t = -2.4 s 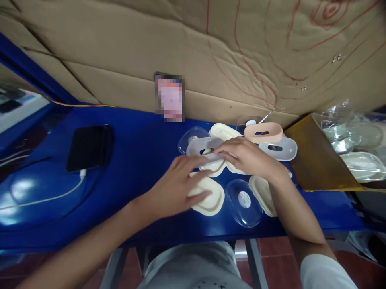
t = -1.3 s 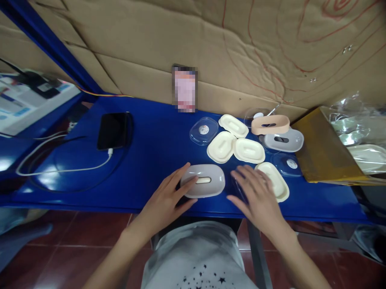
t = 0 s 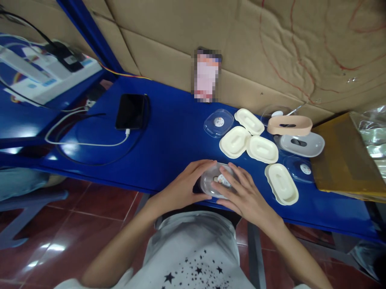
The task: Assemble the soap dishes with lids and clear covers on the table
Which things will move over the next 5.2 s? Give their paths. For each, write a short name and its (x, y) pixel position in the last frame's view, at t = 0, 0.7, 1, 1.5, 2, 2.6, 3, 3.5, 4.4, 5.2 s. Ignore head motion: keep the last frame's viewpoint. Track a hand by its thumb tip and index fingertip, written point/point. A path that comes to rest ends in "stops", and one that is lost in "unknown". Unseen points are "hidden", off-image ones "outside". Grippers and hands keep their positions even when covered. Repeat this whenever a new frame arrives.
gray slotted soap dish lid: (217, 181) (219, 182) (217, 180) (166, 138) (162, 134) stops
clear cover with sticker: (218, 180) (220, 181) (217, 179) (164, 136) (160, 132) stops
cream soap dish base: (282, 184) (282, 184) (286, 180) (236, 179) (222, 171) (219, 173) (220, 174) (222, 175) (224, 174) (225, 177)
gray slotted soap dish lid: (302, 144) (302, 144) (302, 144) (302, 144) (302, 144) (302, 144) (302, 144) (303, 150) (279, 166) (226, 175)
clear cover with sticker: (300, 169) (300, 169) (300, 169) (300, 169) (300, 169) (295, 181) (287, 186) stops
left hand: (213, 196)/(217, 162) (214, 198)/(218, 163) (204, 194)/(211, 170) (164, 153)/(158, 121) (217, 185)/(231, 163) (210, 179)/(226, 169) (211, 183)/(229, 168) (209, 183)/(229, 161) (212, 185)/(231, 155) (212, 188)/(229, 169)
right hand: (220, 197)/(211, 182) (217, 200)/(208, 185) (251, 192)/(254, 167) (240, 197)/(233, 185) (256, 161)/(255, 149) (288, 192)/(300, 177) (300, 171)/(315, 154) (298, 160)/(309, 146) (268, 182)/(274, 168) (251, 199)/(256, 174)

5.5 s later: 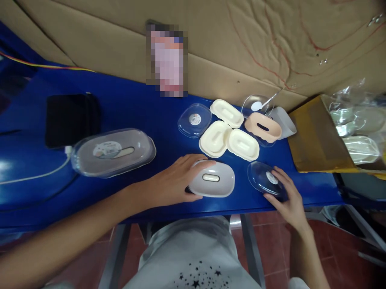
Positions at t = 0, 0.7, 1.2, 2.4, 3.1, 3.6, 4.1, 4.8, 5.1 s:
gray slotted soap dish lid: (212, 179) (211, 178) (211, 177) (191, 177) (165, 171) (152, 172) (104, 178) stops
clear cover with sticker: (267, 179) (212, 178) (211, 176) (191, 176) (165, 170) (152, 170) (102, 177) stops
cream soap dish base: (243, 144) (243, 144) (243, 144) (231, 170) (222, 171) (197, 175) hidden hidden hidden
peach slotted soap dish lid: (263, 127) (263, 127) (263, 127) (263, 127) (257, 131) (218, 169) (204, 174) (224, 175) (222, 173)
clear cover with sticker: (268, 138) (268, 138) (268, 138) (268, 138) (268, 138) (268, 138) (268, 138) (258, 127) (256, 129)
left hand: (199, 196)/(216, 164) (206, 200)/(217, 170) (205, 195)/(212, 187) (188, 189)/(196, 171) (205, 190)/(218, 181) (182, 181)/(194, 170) (166, 197)/(184, 184) (211, 189)/(221, 170) (208, 187)/(216, 171)
right hand: (263, 194)/(271, 172) (214, 198)/(214, 173) (217, 198)/(214, 172) (235, 185)/(226, 167) (257, 143)/(251, 134) (219, 191)/(210, 181) (215, 191)/(200, 190) (269, 135)/(266, 128) (265, 137)/(262, 134)

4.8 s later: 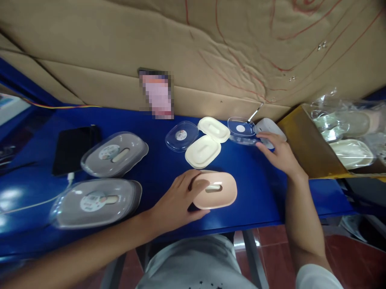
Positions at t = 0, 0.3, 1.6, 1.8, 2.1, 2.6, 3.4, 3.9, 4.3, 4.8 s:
peach slotted soap dish lid: (214, 189) (212, 187) (212, 188) (210, 182) (209, 182) (211, 184) (210, 186) (216, 184) (211, 182) (211, 180)
clear cover with sticker: (244, 139) (243, 141) (242, 143) (242, 143) (242, 143) (240, 147) (235, 157) (226, 183) (214, 182) (213, 180)
gray slotted soap dish lid: (270, 130) (270, 130) (268, 133) (266, 140) (222, 159) (239, 146) (255, 134) stops
left hand: (203, 205)/(210, 185) (199, 203)/(205, 186) (200, 204)/(204, 196) (197, 194)/(203, 189) (198, 195)/(200, 173) (200, 202)/(205, 193) (200, 201)/(206, 180) (198, 199)/(211, 182) (200, 202)/(212, 181) (200, 201)/(206, 174)
right hand: (256, 146)/(253, 139) (253, 148)/(251, 145) (267, 139)/(275, 129) (270, 136)/(274, 132) (232, 174)/(229, 169) (241, 162)/(241, 158) (249, 167)/(253, 165) (246, 203)/(245, 194) (235, 193)/(245, 190) (221, 199)/(215, 167)

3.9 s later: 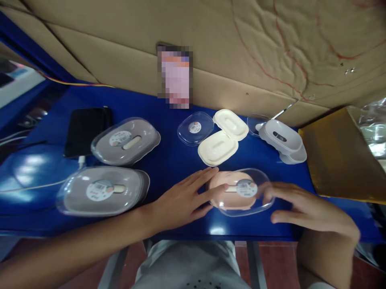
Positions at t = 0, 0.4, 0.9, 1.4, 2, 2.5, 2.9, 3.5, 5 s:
peach slotted soap dish lid: (232, 190) (227, 187) (227, 185) (219, 181) (218, 180) (250, 175) (201, 185) (168, 159) (168, 159)
clear cover with sticker: (242, 190) (229, 187) (228, 184) (221, 180) (220, 179) (251, 174) (202, 185) (169, 157) (169, 157)
gray slotted soap dish lid: (280, 137) (280, 137) (280, 137) (280, 137) (280, 137) (280, 137) (280, 137) (258, 168) (237, 166)
left hand: (208, 201)/(226, 187) (211, 205)/(228, 186) (211, 205)/(222, 177) (213, 198)/(220, 178) (210, 197)/(218, 179) (212, 186)/(215, 158) (212, 209)/(226, 195) (202, 202)/(228, 193) (231, 185)/(234, 175)
right hand: (265, 218)/(263, 206) (251, 202)/(262, 201) (233, 206)/(231, 170) (225, 201)/(216, 180) (225, 198)/(215, 178) (252, 189)/(248, 168) (246, 182)/(241, 156) (254, 186)/(246, 174) (268, 172)/(261, 149)

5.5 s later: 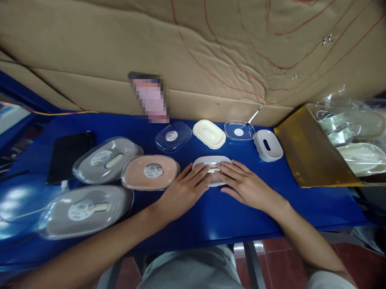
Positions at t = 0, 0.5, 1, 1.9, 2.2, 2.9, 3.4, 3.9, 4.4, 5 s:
gray slotted soap dish lid: (213, 170) (210, 176) (219, 185) (218, 182) (217, 176) (212, 177) (197, 163) (230, 152) stops
clear cover with sticker: (239, 131) (240, 144) (234, 182) (220, 181) (218, 175) (214, 176) (198, 162) (232, 151) stops
cream soap dish base: (209, 134) (209, 134) (209, 134) (209, 134) (209, 134) (209, 134) (232, 157) (240, 173) hidden hidden
gray slotted soap dish lid: (268, 145) (268, 145) (268, 145) (268, 145) (268, 145) (268, 145) (268, 145) (249, 159) (225, 200) (225, 204)
clear cover with sticker: (173, 136) (173, 136) (173, 136) (173, 136) (173, 136) (173, 136) (173, 136) (173, 136) (173, 136) (211, 130)
left hand: (205, 186)/(214, 175) (205, 191)/(209, 179) (209, 199)/(222, 181) (212, 198)/(215, 171) (210, 192)/(214, 169) (210, 193)/(211, 184) (195, 179)/(203, 169) (204, 197)/(221, 190) (218, 220)/(221, 203) (213, 223)/(219, 209)
right hand: (224, 189)/(212, 175) (238, 153)/(234, 152) (236, 162)/(228, 159) (220, 199)/(211, 166) (217, 197)/(208, 167) (228, 173)/(216, 149) (241, 170)/(240, 169) (257, 175)/(254, 162) (246, 197)/(236, 191) (220, 138)/(216, 134)

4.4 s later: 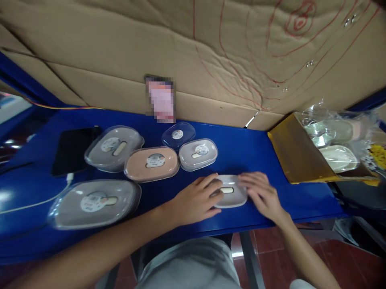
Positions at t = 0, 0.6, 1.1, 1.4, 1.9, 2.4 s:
gray slotted soap dish lid: (228, 191) (227, 195) (218, 176) (223, 183) stops
clear cover with sticker: (179, 135) (213, 131) (259, 184) (231, 184) (224, 181) (225, 181)
left hand: (220, 211)/(223, 195) (215, 214)/(222, 200) (208, 191)/(218, 183) (207, 196)/(221, 179) (215, 199)/(222, 175) (216, 197)/(220, 192)
right hand: (246, 189)/(237, 183) (222, 137)/(217, 135) (261, 198)/(265, 187) (243, 202)/(241, 187) (236, 195)/(232, 182) (234, 198)/(233, 182)

